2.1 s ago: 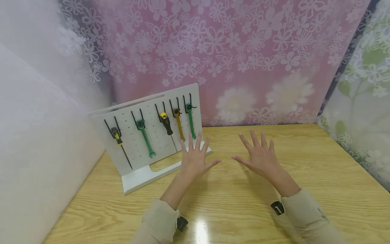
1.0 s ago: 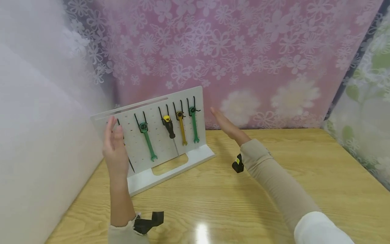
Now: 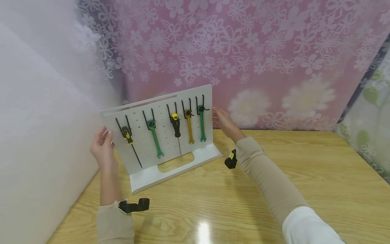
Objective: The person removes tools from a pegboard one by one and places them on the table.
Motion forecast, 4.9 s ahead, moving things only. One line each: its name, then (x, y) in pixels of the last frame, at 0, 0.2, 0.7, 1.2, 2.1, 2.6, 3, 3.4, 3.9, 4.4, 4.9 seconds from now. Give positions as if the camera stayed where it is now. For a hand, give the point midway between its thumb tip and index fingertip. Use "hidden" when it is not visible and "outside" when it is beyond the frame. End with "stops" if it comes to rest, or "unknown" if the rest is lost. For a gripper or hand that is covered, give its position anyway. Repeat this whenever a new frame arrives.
white pegboard stand: (166, 136) (166, 136) (167, 136) (171, 136) (181, 131) (186, 130) (189, 130) (192, 130) (197, 131) (201, 131) (201, 131)
slim black and yellow screwdriver: (131, 144) (131, 143) (131, 144) (135, 142) (145, 134) (149, 129) (152, 127) (156, 126) (160, 126) (163, 126) (164, 127)
green combination wrench: (156, 139) (156, 139) (156, 139) (159, 138) (168, 133) (173, 131) (175, 130) (178, 129) (182, 129) (186, 130) (187, 130)
thick black and yellow screwdriver: (177, 132) (177, 132) (177, 133) (182, 133) (190, 130) (193, 129) (197, 129) (199, 130) (202, 130) (207, 131) (208, 130)
gold combination wrench: (190, 127) (190, 127) (191, 128) (194, 128) (203, 126) (207, 127) (210, 128) (213, 129) (217, 129) (222, 129) (222, 129)
green combination wrench: (202, 123) (202, 123) (203, 125) (207, 126) (216, 125) (221, 127) (224, 129) (227, 130) (232, 131) (237, 131) (238, 131)
left hand: (113, 128) (114, 129) (114, 130) (118, 127) (132, 118) (138, 113) (142, 111) (147, 109) (151, 109) (154, 110) (155, 110)
right hand: (216, 108) (216, 110) (217, 112) (222, 112) (233, 114) (238, 115) (242, 118) (246, 119) (251, 121) (255, 121) (256, 121)

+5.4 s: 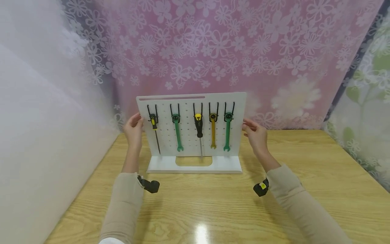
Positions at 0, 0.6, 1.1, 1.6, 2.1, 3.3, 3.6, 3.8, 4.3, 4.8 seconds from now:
left hand: (146, 116) (156, 126) (159, 126) (159, 127) (159, 127) (155, 128) (154, 128) (153, 128) (153, 128) (162, 127)
right hand: (248, 122) (225, 136) (178, 144) (167, 149) (169, 151) (166, 156) (164, 158) (163, 159) (162, 160) (171, 160)

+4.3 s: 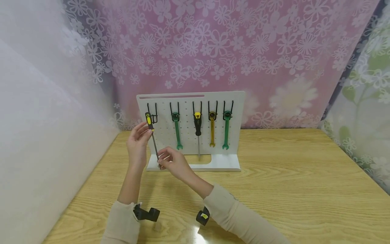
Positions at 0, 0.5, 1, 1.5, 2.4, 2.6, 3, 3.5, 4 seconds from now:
slim black and yellow screwdriver: (152, 135) (161, 134) (187, 134) (213, 138) (249, 148) (250, 151) (250, 154) (246, 161) (245, 165)
left hand: (153, 126) (162, 125) (188, 124) (214, 127) (251, 137) (251, 138) (251, 142) (248, 150) (246, 154)
right hand: (162, 158) (171, 157) (195, 153) (219, 156) (253, 164) (254, 166) (254, 167) (251, 173) (251, 175)

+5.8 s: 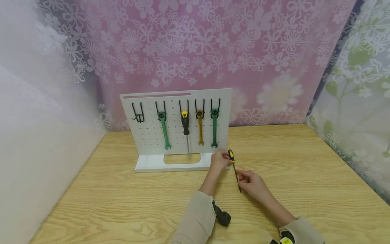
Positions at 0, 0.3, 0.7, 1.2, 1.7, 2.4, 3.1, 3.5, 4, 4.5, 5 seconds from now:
slim black and yellow screwdriver: (235, 167) (235, 168) (235, 169) (228, 172) stops
green combination wrench: (165, 131) (165, 131) (165, 131) (165, 131) (165, 131) (165, 131) (165, 131) (165, 131) (166, 135) (165, 137) (166, 140)
left hand: (234, 157) (234, 157) (234, 152) (236, 152) (234, 150) (201, 132) (165, 128) (168, 128) (168, 128) (167, 129) (167, 131)
right hand: (241, 175) (241, 173) (243, 171) (243, 168) (240, 166) (213, 147) (178, 139) (172, 140) (173, 145) (172, 148) (173, 151)

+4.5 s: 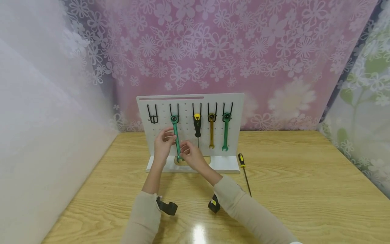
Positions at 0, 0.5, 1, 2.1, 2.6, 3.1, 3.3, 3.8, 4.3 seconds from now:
green combination wrench: (177, 139) (178, 141) (177, 142) (206, 145) (226, 148) (242, 152) (247, 152) (254, 155) (254, 159)
left hand: (180, 131) (180, 133) (179, 134) (207, 137) (227, 139) (245, 142) (249, 144) (256, 154) (258, 163)
right hand: (184, 150) (184, 152) (185, 154) (213, 158) (232, 158) (248, 165) (254, 166) (260, 166) (261, 169)

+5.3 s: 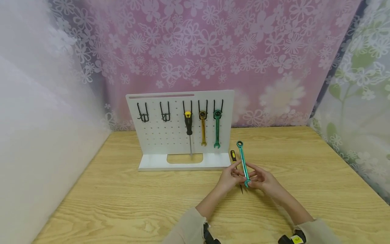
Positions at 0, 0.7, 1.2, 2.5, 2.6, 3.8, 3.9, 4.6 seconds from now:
left hand: (247, 169) (249, 172) (249, 173) (251, 181) (251, 182) (250, 175) (248, 171) (218, 147)
right hand: (251, 172) (251, 174) (251, 175) (250, 180) (250, 181) (254, 173) (253, 171) (238, 159)

